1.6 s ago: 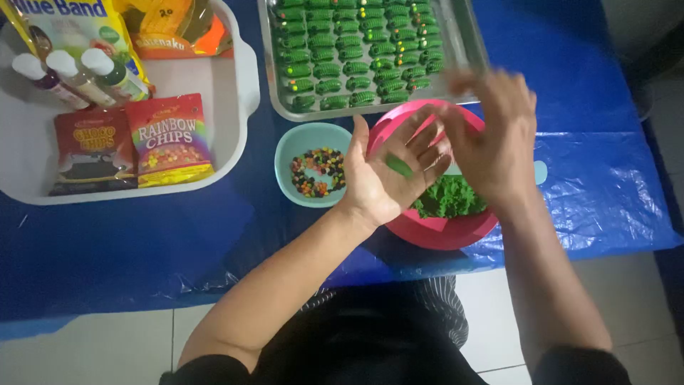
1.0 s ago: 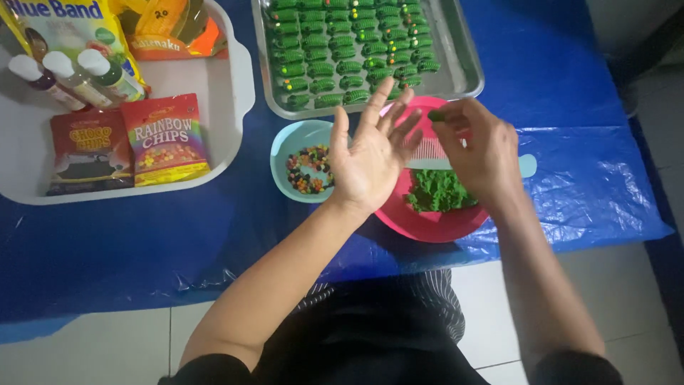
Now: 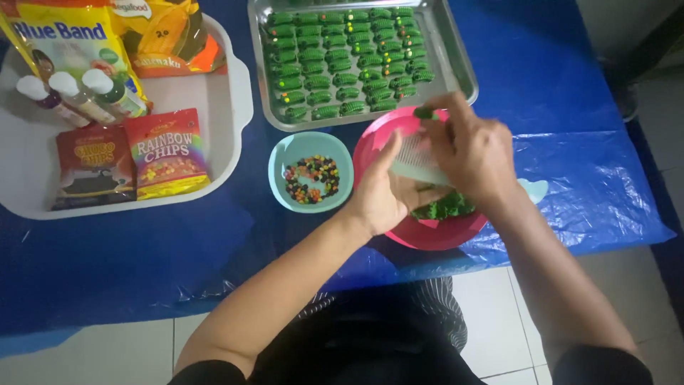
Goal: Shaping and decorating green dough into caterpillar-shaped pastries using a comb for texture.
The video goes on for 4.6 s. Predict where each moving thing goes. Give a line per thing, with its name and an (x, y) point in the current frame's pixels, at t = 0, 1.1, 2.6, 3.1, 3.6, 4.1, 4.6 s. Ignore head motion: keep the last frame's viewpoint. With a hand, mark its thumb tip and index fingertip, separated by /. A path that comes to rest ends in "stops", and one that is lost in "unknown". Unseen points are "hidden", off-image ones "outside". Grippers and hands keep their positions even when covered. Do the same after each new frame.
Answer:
light blue plastic comb: (440, 173) (484, 173) (430, 167) (438, 153) (450, 164) stops
small green dough piece: (424, 112) hidden (421, 129) (434, 108) (382, 164) (364, 168) (338, 154)
left hand: (390, 132)/(425, 132) (376, 134)/(404, 148) (372, 130)/(419, 127) (371, 130)/(367, 99) (341, 124)/(388, 104) (332, 116)/(394, 94) (303, 100)/(362, 75)
right hand: (429, 124)/(430, 108) (382, 137)/(393, 87) (431, 139)/(421, 131) (444, 111)/(445, 108) (384, 164)/(387, 152) (407, 167)/(394, 160) (421, 168)/(421, 139)

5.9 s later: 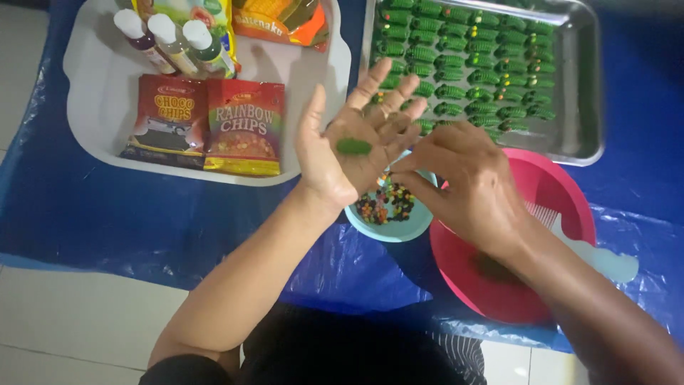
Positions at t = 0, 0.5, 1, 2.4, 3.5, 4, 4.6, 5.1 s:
small green dough piece: (354, 147) (367, 160) (364, 154) (361, 151) (359, 149) (364, 154) (370, 163) (362, 152)
tiny dark chocolate chip: (389, 169) hidden hidden (352, 145) (350, 143) (357, 148) (365, 158) (355, 146)
left hand: (322, 86)/(388, 67) (352, 96)/(423, 89) (341, 91)/(415, 84) (328, 88)/(397, 70) (328, 89)/(392, 71) (332, 93)/(397, 75) (340, 105)/(412, 78) (319, 86)/(398, 65)
right hand: (392, 173)/(399, 171) (383, 139)/(374, 146) (382, 135)/(369, 145) (408, 187)/(404, 182) (400, 183)/(400, 184) (393, 180)/(391, 175) (381, 167)/(380, 157) (387, 164)/(378, 131)

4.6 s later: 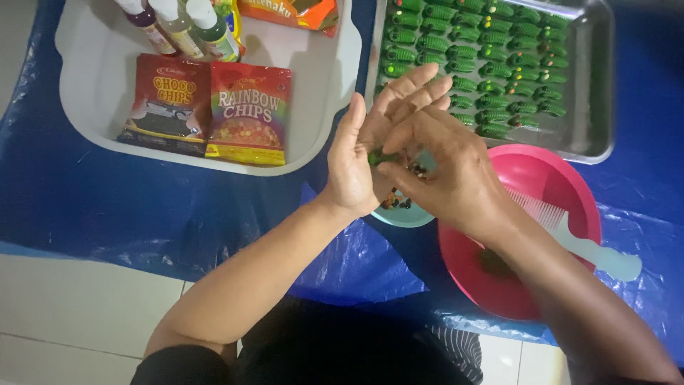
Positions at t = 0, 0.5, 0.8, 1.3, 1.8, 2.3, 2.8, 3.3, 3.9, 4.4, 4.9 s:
small green dough piece: (382, 158) (373, 146) (376, 149) (519, 99) (561, 123) (548, 125) (555, 125) stops
tiny dark chocolate chip: (376, 153) (365, 141) hidden hidden hidden hidden hidden hidden hidden hidden hidden
left hand: (354, 97)/(429, 71) (332, 76)/(413, 56) (336, 83)/(405, 57) (330, 82)/(408, 57) (331, 80)/(409, 59) (336, 83)/(415, 65) (335, 88)/(408, 69) (345, 89)/(418, 71) (351, 88)/(428, 71) (386, 101)/(464, 89) (557, 180)/(584, 167)
right hand: (392, 163)/(392, 153) (398, 160)/(391, 126) (382, 152)/(375, 128) (521, 104)/(519, 92) (566, 131)/(565, 116) (554, 136)/(557, 121) (580, 126)/(585, 119) (530, 260)/(508, 235) (499, 253)/(510, 266) (497, 256)/(516, 265) (544, 251)/(547, 240)

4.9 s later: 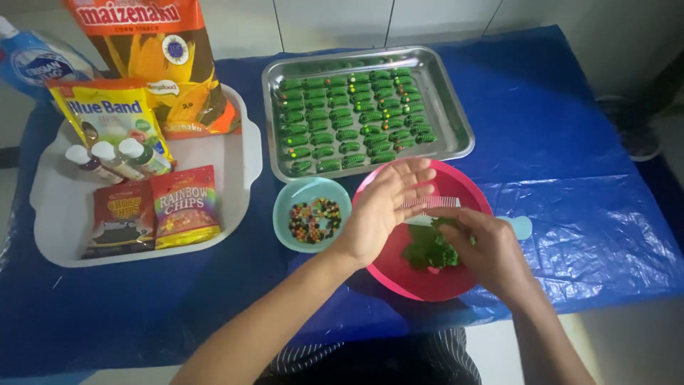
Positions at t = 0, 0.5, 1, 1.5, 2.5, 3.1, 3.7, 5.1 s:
small green dough piece: (444, 225) (445, 227) (441, 231) (440, 227) (458, 225) (432, 230) (433, 223) (382, 226)
left hand: (396, 173)/(423, 159) (441, 231)/(449, 206) (439, 233)/(443, 212) (437, 227)/(438, 220) (433, 220)/(436, 203) (443, 241)/(439, 225) (407, 192)/(437, 197) (366, 179)/(410, 171)
right hand: (436, 230)/(437, 221) (438, 236)/(448, 220) (434, 233)/(437, 217) (439, 228)/(440, 213) (462, 233)/(457, 212) (428, 226)/(435, 222) (436, 227)/(445, 222) (390, 232)/(390, 228)

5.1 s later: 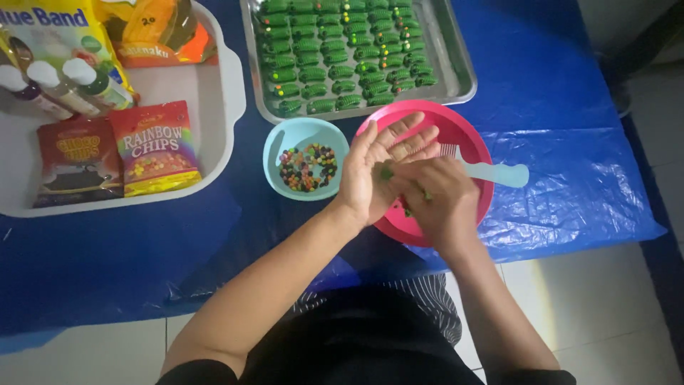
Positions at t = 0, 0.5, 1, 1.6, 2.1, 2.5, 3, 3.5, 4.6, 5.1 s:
small green dough piece: (386, 172) (391, 170) (413, 168) (400, 150) (412, 171) (408, 164) (407, 163) hidden hidden (391, 196)
left hand: (371, 120)/(417, 114) (395, 130)/(426, 121) (418, 151)/(425, 109) (428, 152)/(422, 106) (416, 151)/(425, 119) (403, 133)/(429, 114) (389, 135)/(439, 131) (397, 129)/(454, 130) (334, 123)/(408, 109) (352, 127)/(429, 113)
right hand: (395, 179)/(395, 174) (396, 171)/(399, 166) (418, 165)/(423, 158) (438, 160)/(462, 140) (428, 170)/(445, 137) (404, 169)/(410, 161) (412, 167)/(417, 157) (367, 213)/(361, 106) (368, 260)/(360, 146) (387, 197)/(388, 97)

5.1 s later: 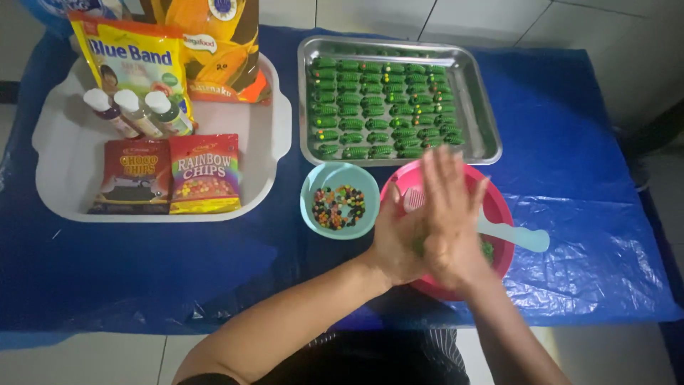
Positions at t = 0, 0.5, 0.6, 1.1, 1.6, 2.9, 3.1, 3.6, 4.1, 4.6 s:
light blue plastic comb: (483, 224) (483, 224) (483, 224) (483, 224) (483, 224) (483, 224) (567, 266) (543, 266) (596, 295) (473, 217)
small green dough piece: (419, 245) (420, 238) (420, 237) (421, 231) (426, 220) (462, 187) (432, 188) (465, 158) (453, 158) (435, 195)
left hand: (388, 177)/(460, 173) (397, 190)/(457, 183) (395, 188)/(458, 182) (384, 174)/(459, 173) (380, 172)/(453, 174) (377, 161)/(418, 144) (400, 193)/(417, 172) (416, 199)/(400, 172) (430, 193)/(442, 194) (404, 174)/(423, 178)
right hand: (418, 247)/(425, 156) (406, 247)/(409, 157) (387, 299)/(373, 195) (412, 211)/(428, 121) (448, 174)/(475, 88) (453, 192)/(461, 183) (445, 195)/(441, 189) (464, 169)/(471, 157) (450, 164)/(456, 153) (435, 203)/(437, 193)

